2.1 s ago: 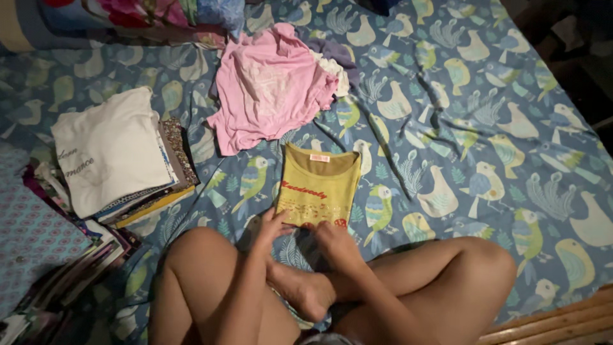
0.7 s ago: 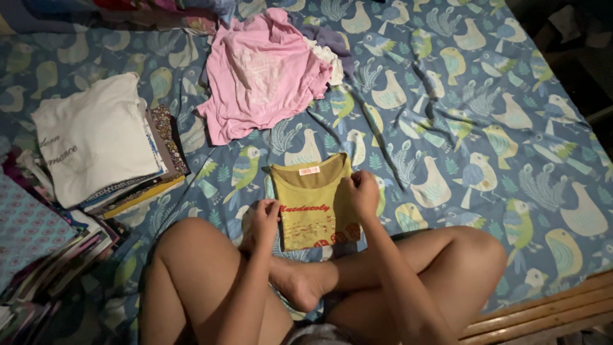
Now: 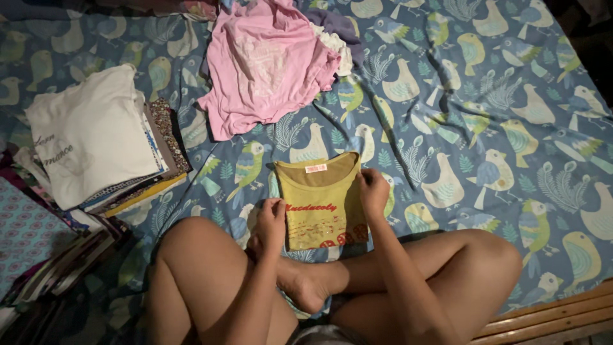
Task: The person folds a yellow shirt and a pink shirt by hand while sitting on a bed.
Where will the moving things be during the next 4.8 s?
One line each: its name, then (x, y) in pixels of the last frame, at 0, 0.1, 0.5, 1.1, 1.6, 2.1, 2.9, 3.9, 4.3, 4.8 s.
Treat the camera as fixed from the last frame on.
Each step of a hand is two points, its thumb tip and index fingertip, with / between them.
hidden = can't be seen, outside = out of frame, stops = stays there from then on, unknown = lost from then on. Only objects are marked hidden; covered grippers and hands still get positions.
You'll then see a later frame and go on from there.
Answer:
yellow shirt with red print: (321, 204) (321, 204) (321, 205) (321, 203) (321, 204) (319, 204) (322, 214) (248, 240) (101, 153) (102, 130)
left hand: (282, 200)/(280, 201) (283, 201)/(278, 200) (283, 188)/(276, 192) (282, 186)/(277, 191) (287, 187)/(280, 190) (293, 194)/(284, 200) (296, 211)/(293, 213) (201, 232)/(205, 224) (26, 151)/(32, 135) (53, 145)/(55, 141)
right hand: (359, 173)/(362, 171) (359, 172)/(362, 172) (358, 170)/(363, 173) (360, 167)/(366, 169) (353, 171)/(361, 173) (348, 188)/(358, 192) (360, 204)/(358, 208) (280, 208)/(279, 208) (145, 110)/(146, 93) (137, 107)/(142, 107)

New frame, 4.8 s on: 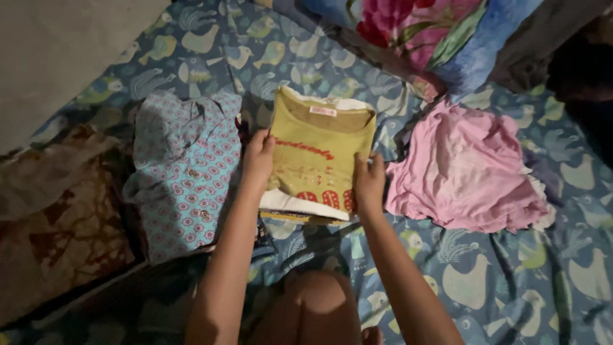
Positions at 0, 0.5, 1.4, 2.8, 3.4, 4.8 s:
pink shirt: (466, 169) (466, 169) (466, 169) (466, 169) (458, 175) (433, 231)
left hand: (271, 138)/(271, 134) (271, 145)/(263, 139) (275, 152)/(262, 144) (309, 142)/(305, 117) (392, 204)/(399, 189) (455, 319)/(458, 316)
right hand: (359, 156)/(359, 156) (363, 155)/(363, 156) (366, 162)/(375, 155) (318, 167)/(332, 138) (456, 311)/(472, 291) (459, 324)/(504, 318)

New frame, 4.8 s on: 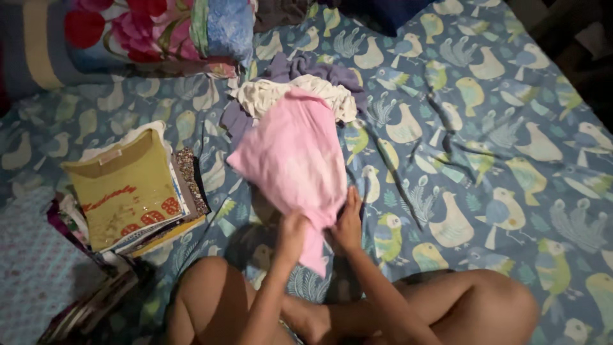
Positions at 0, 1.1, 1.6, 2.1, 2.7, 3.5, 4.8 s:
pink shirt: (295, 161) (351, 200) (341, 200) (339, 196) (325, 220) (325, 93) (335, 188)
left hand: (303, 217)/(307, 213) (263, 223)/(262, 215) (260, 234)/(262, 233) (241, 220)/(248, 214) (201, 234)/(210, 224) (139, 106)/(154, 100) (259, 244)/(248, 232)
right hand: (327, 217)/(350, 190) (335, 192)/(337, 172) (394, 243)/(404, 244) (419, 203)/(416, 205) (458, 226)/(453, 208) (509, 104)/(503, 95) (438, 233)/(447, 226)

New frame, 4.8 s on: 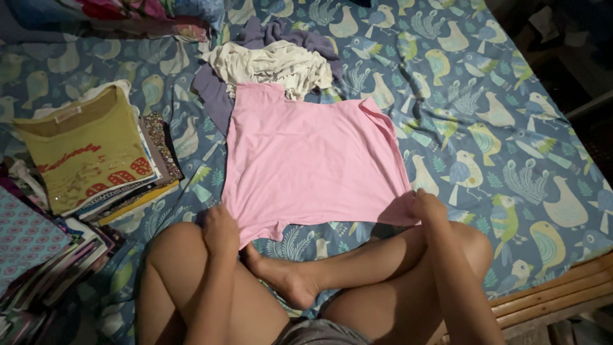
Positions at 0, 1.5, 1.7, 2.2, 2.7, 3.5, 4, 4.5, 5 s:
left hand: (236, 220)/(224, 208) (225, 207)/(228, 200) (233, 187)/(232, 185) (226, 188)/(223, 184) (224, 208)/(215, 201) (312, 201)/(304, 178) stops
right hand: (407, 203)/(415, 196) (402, 178)/(400, 175) (401, 171)/(403, 164) (397, 185)/(410, 172) (403, 187)/(413, 171) (342, 195)/(335, 175) (397, 140)/(409, 124) (328, 180)/(328, 159) (388, 140)/(397, 130)

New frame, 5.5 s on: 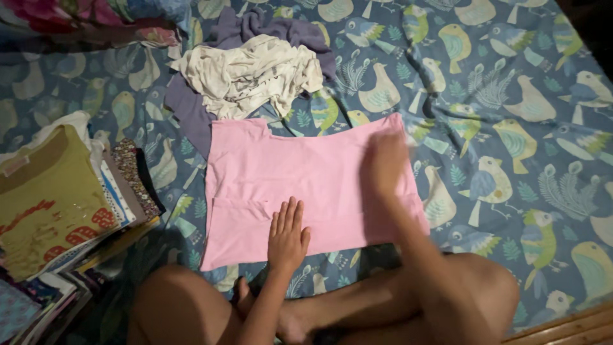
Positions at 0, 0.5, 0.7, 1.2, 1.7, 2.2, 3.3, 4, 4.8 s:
pink shirt: (308, 192) (308, 192) (308, 192) (308, 192) (308, 192) (308, 192) (294, 185) (308, 175) (303, 174)
left hand: (308, 227)/(299, 201) (308, 227)/(298, 201) (310, 229)/(297, 202) (303, 236)/(287, 211) (293, 228)/(261, 211) (218, 226)/(195, 212) (197, 244)/(188, 242) (209, 244)/(194, 244) (197, 242)/(202, 243)
right hand: (372, 149)/(377, 137) (353, 208)/(360, 197) (405, 185)/(427, 172) (336, 211)/(351, 191) (362, 196)/(385, 179) (355, 195)/(379, 179) (247, 257)/(251, 227) (233, 176)/(230, 171) (268, 224)/(271, 218)

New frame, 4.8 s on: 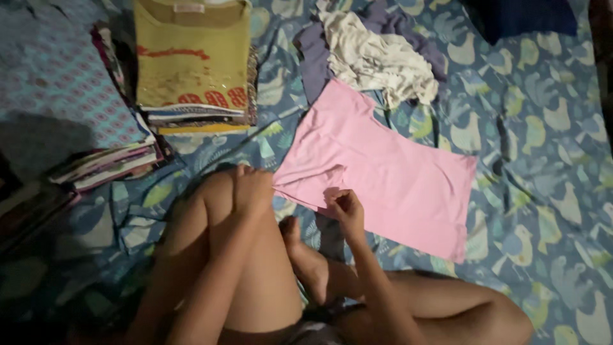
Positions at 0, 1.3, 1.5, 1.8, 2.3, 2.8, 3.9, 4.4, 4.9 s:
pink shirt: (375, 175) (375, 184) (375, 184) (375, 184) (375, 184) (375, 184) (375, 184) (373, 191) (373, 192)
left hand: (266, 180)/(266, 183) (309, 242)/(312, 215) (315, 248)/(325, 210) (319, 251)/(327, 208) (346, 245)/(340, 208) (355, 244)/(361, 215) (304, 129)/(296, 124) (306, 123)/(301, 123) (310, 132)/(305, 122)
right hand: (331, 199)/(336, 196) (309, 195)/(315, 173) (330, 185)/(340, 164) (331, 206)/(342, 185) (370, 219)/(388, 201) (420, 220)/(444, 213) (366, 179)/(382, 160) (377, 131)/(384, 115) (350, 101)/(350, 96)

